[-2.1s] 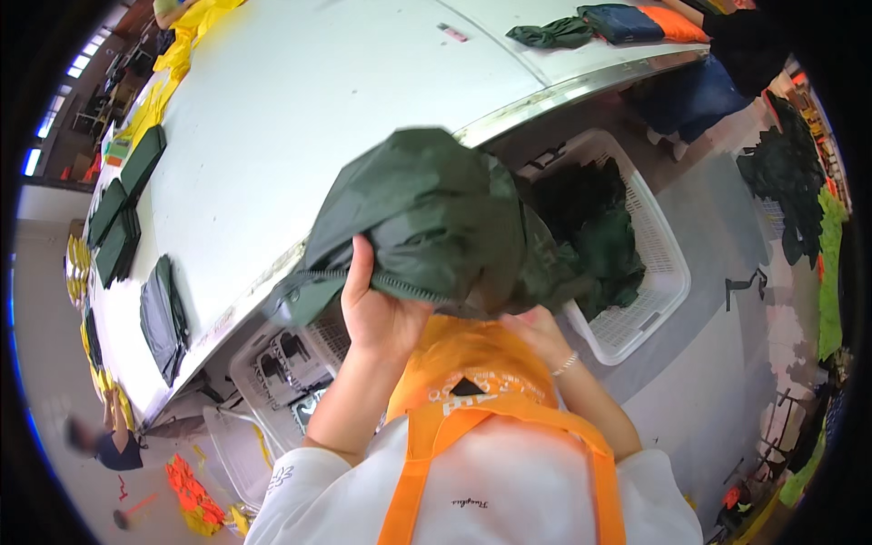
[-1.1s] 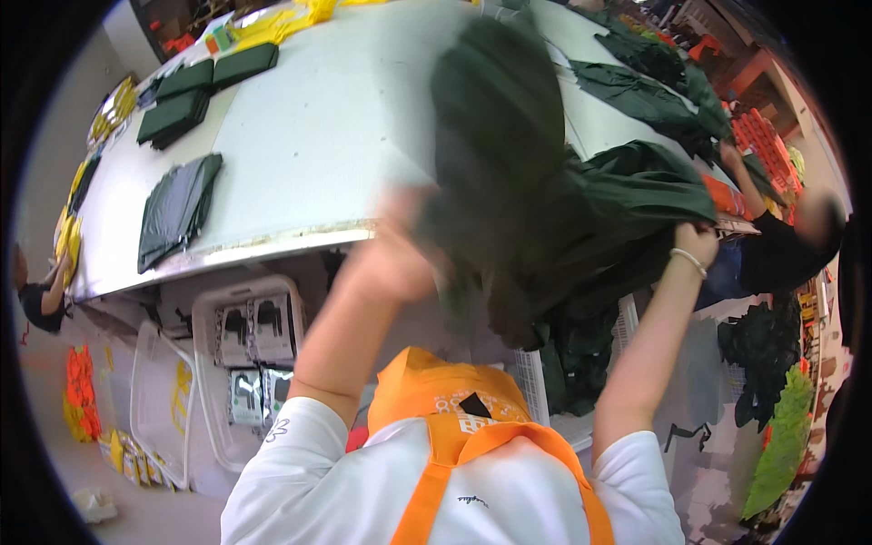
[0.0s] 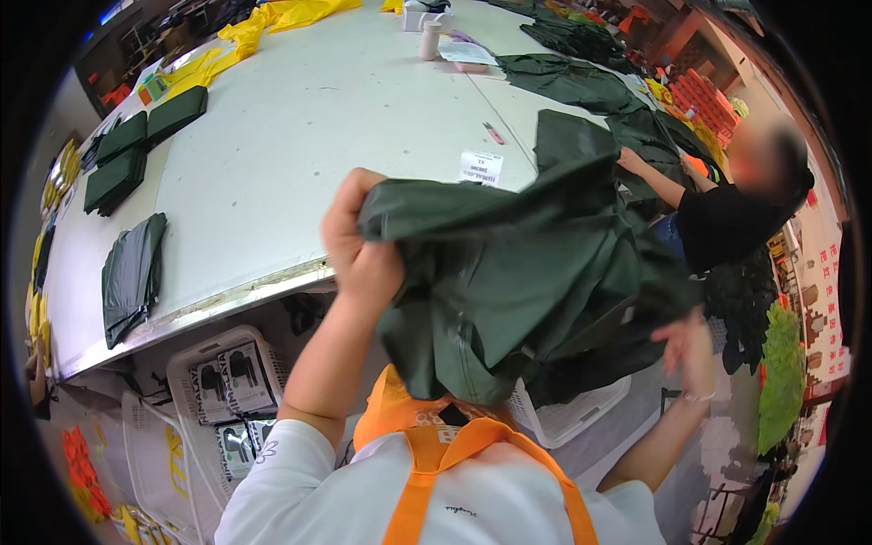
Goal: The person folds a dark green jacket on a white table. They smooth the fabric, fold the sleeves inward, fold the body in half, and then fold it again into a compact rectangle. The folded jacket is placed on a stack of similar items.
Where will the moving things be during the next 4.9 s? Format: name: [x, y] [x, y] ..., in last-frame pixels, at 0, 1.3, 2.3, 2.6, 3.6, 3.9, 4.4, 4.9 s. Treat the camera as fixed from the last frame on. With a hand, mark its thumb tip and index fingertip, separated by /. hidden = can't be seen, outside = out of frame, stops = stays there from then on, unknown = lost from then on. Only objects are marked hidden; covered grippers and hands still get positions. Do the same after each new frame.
dark green hooded rain jacket: [525, 279] [536, 326] [362, 185] [359, 191] [374, 155] stops
small pink thread snips: [493, 134] [493, 134] [493, 134] [493, 134] [493, 134] [491, 133] [414, 124] [415, 123]
left hand: [393, 204]/[399, 202] [311, 313]/[306, 303] [261, 141]/[253, 149] [273, 160]/[266, 167] [396, 124]/[394, 129] [402, 126]/[399, 130] [402, 126]/[397, 128] [400, 123]/[397, 121]
right hand: [680, 320]/[662, 337] [794, 225]/[776, 231] [414, 114]/[425, 121] [413, 126]/[426, 131] [458, 125]/[462, 124] [487, 132]/[491, 128] [412, 125]/[414, 120] [414, 125]/[418, 119]

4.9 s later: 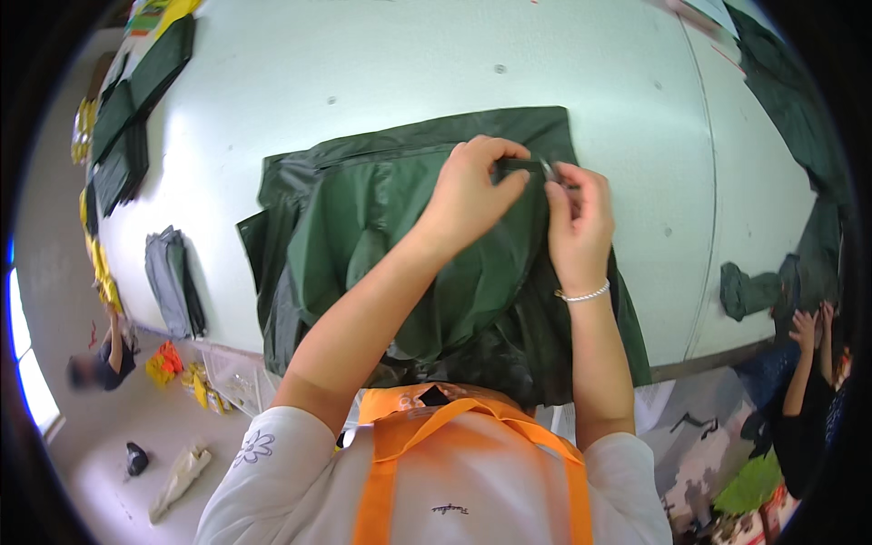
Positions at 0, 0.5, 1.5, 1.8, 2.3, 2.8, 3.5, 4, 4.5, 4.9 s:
dark green hooded rain jacket: [443, 272] [400, 284] [332, 309] [328, 305] [333, 304] [325, 309] [328, 305] [411, 283] [385, 318] [375, 320]
small pink thread snips: [556, 180] [597, 207] [322, 212] [355, 195] [357, 224] [358, 222] [413, 185] [681, 276] stops
left hand: [522, 180]/[518, 158] [308, 240]/[301, 254] [296, 239]/[290, 220] [303, 240]/[294, 235] [306, 244]/[296, 241] [314, 253]/[303, 252] [289, 242]/[282, 250] [387, 354]/[379, 358] [320, 380]/[348, 377] [278, 258]/[277, 251]
right hand: [552, 187]/[567, 168] [577, 208]/[601, 186] [297, 222]/[307, 224] [332, 204]/[345, 200] [329, 236]/[339, 230] [326, 244]/[332, 228] [370, 208]/[380, 197] [624, 239]/[637, 221] [402, 310]/[411, 298] [523, 306]/[507, 295]

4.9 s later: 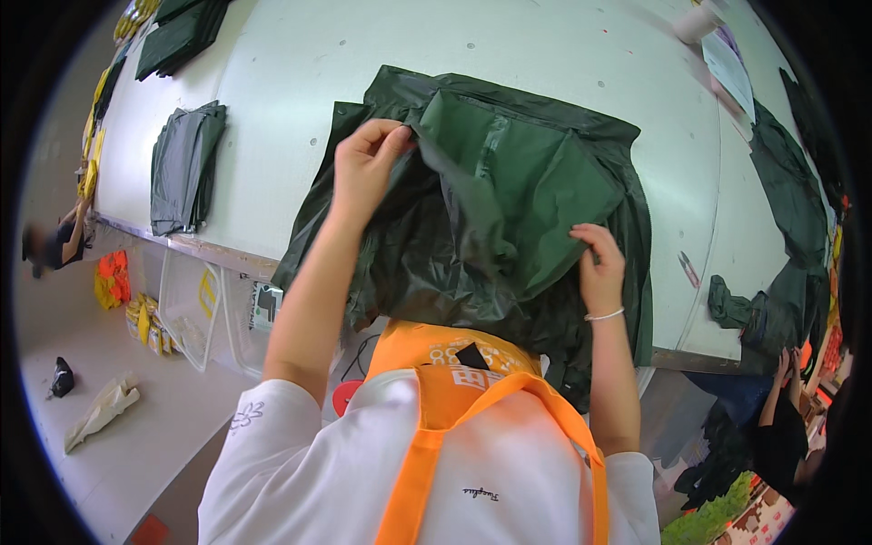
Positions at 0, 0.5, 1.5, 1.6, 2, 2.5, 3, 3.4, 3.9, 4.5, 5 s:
dark green hooded rain jacket: [470, 225] [476, 224] [476, 214] [476, 215] [472, 212] [476, 204] [476, 214] [478, 214] [469, 209] [478, 206] [479, 204]
left hand: [398, 135]/[396, 130] [493, 244]/[496, 224] [411, 176]/[388, 137] [410, 176]/[387, 137] [374, 173]/[346, 167] [504, 180]/[518, 154] [509, 157]/[515, 190] [479, 226]/[493, 201] [486, 176]/[483, 167] [488, 167]/[491, 159] [488, 150]/[490, 140]
right hand: [589, 248]/[583, 232] [610, 194]/[613, 204] [467, 270]/[464, 231] [478, 256]/[482, 214] [590, 214]/[599, 207] [499, 214]/[498, 191] [498, 231]/[501, 214] [509, 195]/[523, 195] [500, 185]/[507, 179] [503, 177]/[505, 167] [506, 155]/[509, 149]

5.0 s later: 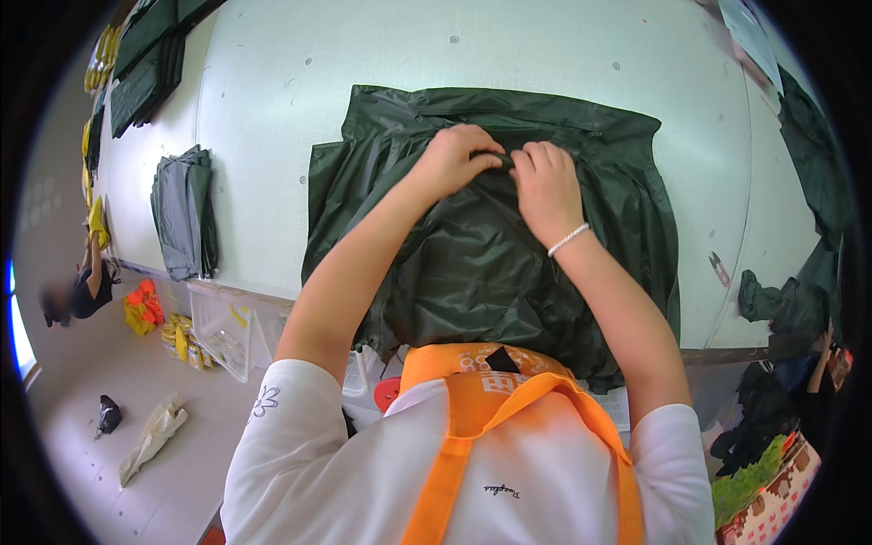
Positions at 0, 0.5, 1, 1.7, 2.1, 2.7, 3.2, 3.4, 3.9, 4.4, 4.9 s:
dark green hooded rain jacket: [490, 229] [496, 226] [499, 226] [495, 224] [504, 227] [513, 228] [522, 234] [527, 233] [522, 233] [510, 239] [477, 260]
small pink thread snips: [719, 270] [719, 270] [719, 270] [719, 270] [719, 270] [719, 270] [719, 270] [719, 270] [719, 270] [709, 267] [414, 184]
left hand: [495, 164]/[497, 152] [489, 109]/[487, 92] [502, 111]/[497, 102] [495, 108]/[502, 99] [557, 155]/[568, 116] [600, 139]/[576, 131] [584, 121]/[576, 123] [565, 113]/[556, 113] [438, 111]/[428, 107] [376, 169]/[382, 165] [375, 176]/[377, 161]
right hand: [517, 170]/[519, 162] [521, 157]/[519, 132] [526, 154]/[521, 131] [528, 112]/[534, 115] [584, 131]/[586, 102] [605, 125]/[604, 117] [600, 127]/[603, 123] [615, 130]/[620, 128] [642, 142]/[643, 136] [710, 271]/[716, 261] [453, 150]/[444, 160]

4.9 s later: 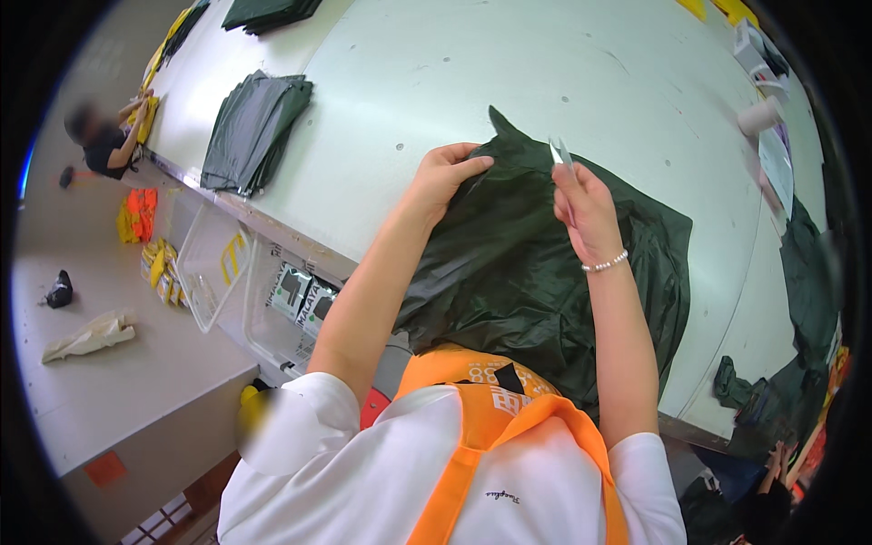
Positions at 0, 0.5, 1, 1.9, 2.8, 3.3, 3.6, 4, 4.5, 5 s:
dark green hooded rain jacket: [538, 259] [517, 260] [524, 260] [524, 259] [525, 265] [521, 270] [520, 271] [519, 272] [515, 270] [528, 274]
small pink thread snips: [561, 159] [510, 141] [519, 152] [510, 181] [537, 185] [530, 180] [529, 170] [513, 192] [501, 181] [514, 164]
left hand: [490, 161]/[491, 153] [495, 167]/[495, 160] [488, 165]/[491, 166] [480, 164]/[487, 153] [489, 183]/[499, 160] [496, 195]/[500, 183] [505, 193]/[504, 190] [499, 184]/[498, 181] [494, 182]/[494, 181] [412, 217]/[407, 217]
right hand: [565, 163]/[550, 170] [504, 152]/[508, 160] [500, 161]/[504, 168] [512, 193]/[518, 191] [513, 185]/[527, 189] [521, 189]/[524, 199] [523, 187]/[522, 200] [529, 204]/[541, 197] [519, 192]/[533, 183] [514, 177]/[514, 173]

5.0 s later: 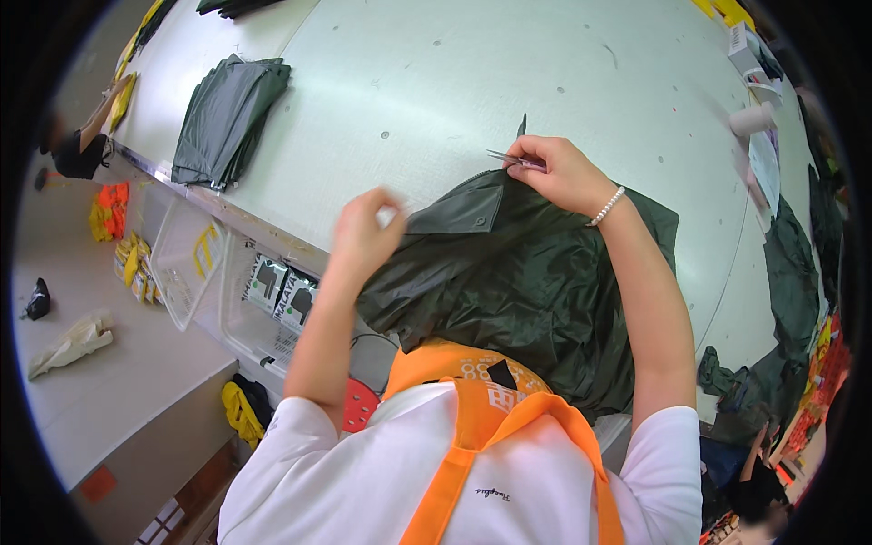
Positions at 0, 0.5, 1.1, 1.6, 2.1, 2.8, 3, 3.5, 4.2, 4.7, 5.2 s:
dark green hooded rain jacket: [525, 272] [517, 268] [515, 272] [517, 270] [522, 270] [524, 268] [524, 267] [525, 266] [528, 260] [539, 266] [581, 275]
small pink thread snips: [518, 161] [529, 151] [519, 172] [524, 180] [503, 170] [513, 166] [503, 161] [559, 147] [555, 145] [681, 294] [684, 262]
left hand: [401, 211]/[394, 211] [485, 178]/[487, 170] [492, 182]/[492, 172] [481, 170]/[487, 167] [474, 168]/[482, 165] [469, 158]/[479, 160] [470, 157]/[480, 159] [474, 155]/[482, 158] [471, 143]/[480, 162] [427, 129]/[409, 107] [663, 234]/[661, 188]
right hand: [511, 172]/[511, 167] [519, 166]/[521, 148] [518, 183]/[523, 168] [513, 193]/[521, 173] [503, 182]/[508, 161] [514, 179]/[517, 156] [513, 171]/[511, 150] [540, 150]/[544, 138] [535, 146]/[531, 154] [671, 287]/[672, 284] [671, 262]/[670, 260]

